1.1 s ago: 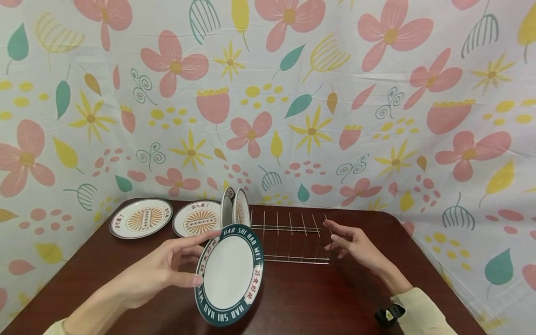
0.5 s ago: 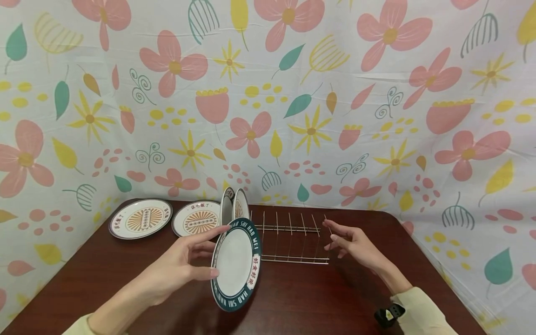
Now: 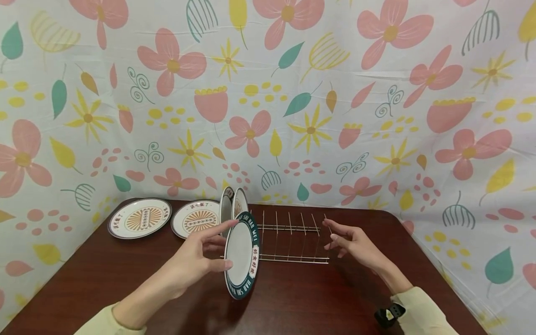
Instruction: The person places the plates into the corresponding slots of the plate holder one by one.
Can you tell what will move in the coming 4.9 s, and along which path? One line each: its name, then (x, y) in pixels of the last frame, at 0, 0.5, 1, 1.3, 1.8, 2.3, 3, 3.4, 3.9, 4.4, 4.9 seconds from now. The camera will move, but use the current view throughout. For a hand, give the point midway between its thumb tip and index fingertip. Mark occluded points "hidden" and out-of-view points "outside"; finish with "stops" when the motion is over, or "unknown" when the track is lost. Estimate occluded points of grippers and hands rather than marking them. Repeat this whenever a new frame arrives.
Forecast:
white plate with teal rim: (242, 255) (247, 250) (250, 246) (252, 243) (253, 239) (253, 234) (253, 229) (254, 227) stops
left hand: (245, 242) (252, 237) (257, 237) (261, 235) (264, 233) (261, 229) (261, 222) (263, 219) stops

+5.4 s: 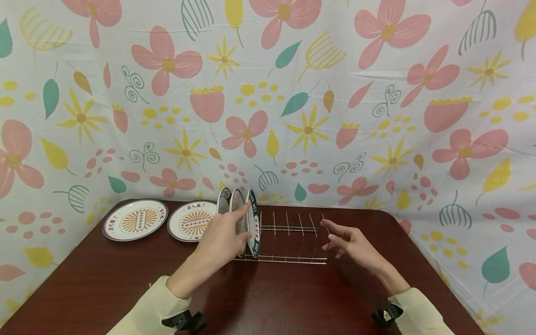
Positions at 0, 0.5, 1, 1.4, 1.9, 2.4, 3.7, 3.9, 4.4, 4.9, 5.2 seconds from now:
white plate with orange sunburst: (195, 221) (195, 221) (195, 221) (195, 221) (195, 221) (194, 221) (188, 235) (184, 239) (176, 249) stops
left hand: (260, 217) (238, 205) (201, 195) (185, 212) (180, 228) (182, 228) (173, 239) (167, 243) (159, 251) (163, 245) (162, 242)

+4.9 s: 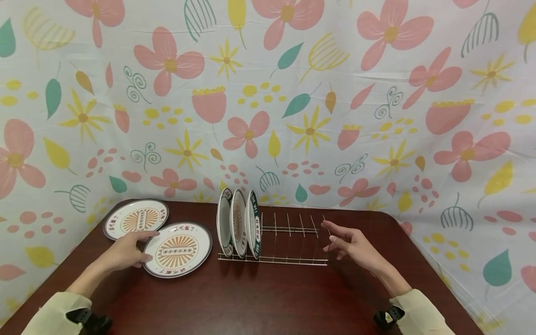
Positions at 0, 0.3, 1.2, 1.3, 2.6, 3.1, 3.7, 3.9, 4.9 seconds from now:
white plate with orange sunburst: (177, 249) (176, 249) (178, 250) (177, 251) (175, 270) (184, 283) (197, 297) (206, 299) (239, 283)
left hand: (164, 246) (163, 243) (170, 235) (170, 235) (167, 249) (176, 262) (191, 276) (200, 276) (238, 263)

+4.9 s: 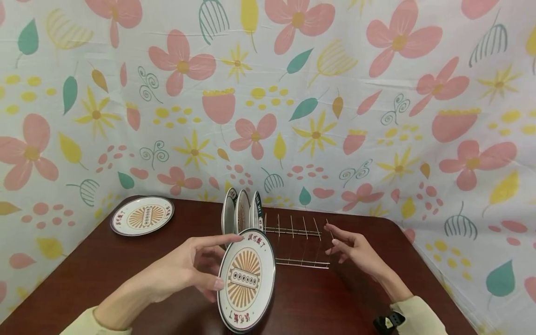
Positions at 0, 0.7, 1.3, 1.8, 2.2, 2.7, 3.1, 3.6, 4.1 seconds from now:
white plate with orange sunburst: (245, 279) (259, 251) (265, 239) (269, 234) (272, 233) (272, 231) (270, 228) stops
left hand: (243, 261) (265, 239) (277, 231) (283, 229) (287, 228) (286, 229) (282, 226) (281, 222) (280, 222)

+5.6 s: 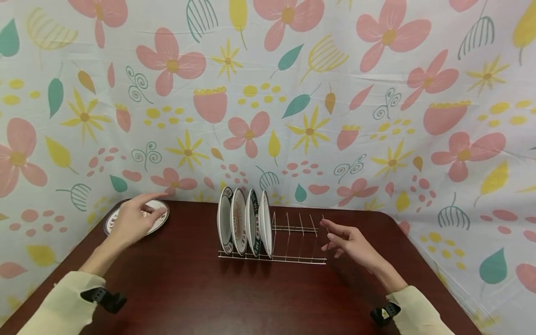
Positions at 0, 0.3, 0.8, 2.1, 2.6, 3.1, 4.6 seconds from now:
white plate with orange sunburst: (137, 219) (137, 219) (137, 219) (157, 234) (162, 232) (168, 236) (166, 236)
left hand: (175, 203) (147, 207) (126, 221) (144, 232) (150, 224) (157, 224) (157, 216)

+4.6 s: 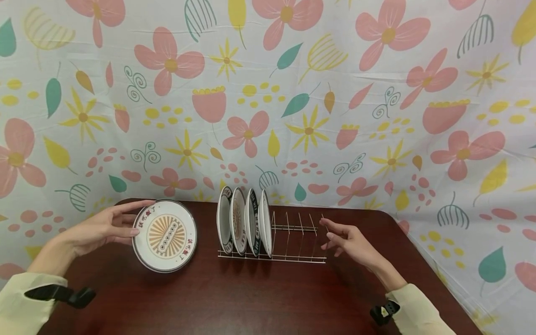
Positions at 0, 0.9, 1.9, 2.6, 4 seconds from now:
white plate with orange sunburst: (165, 236) (173, 257) (193, 284) (218, 291) (264, 277)
left hand: (156, 217) (165, 232) (186, 258) (214, 267) (265, 255)

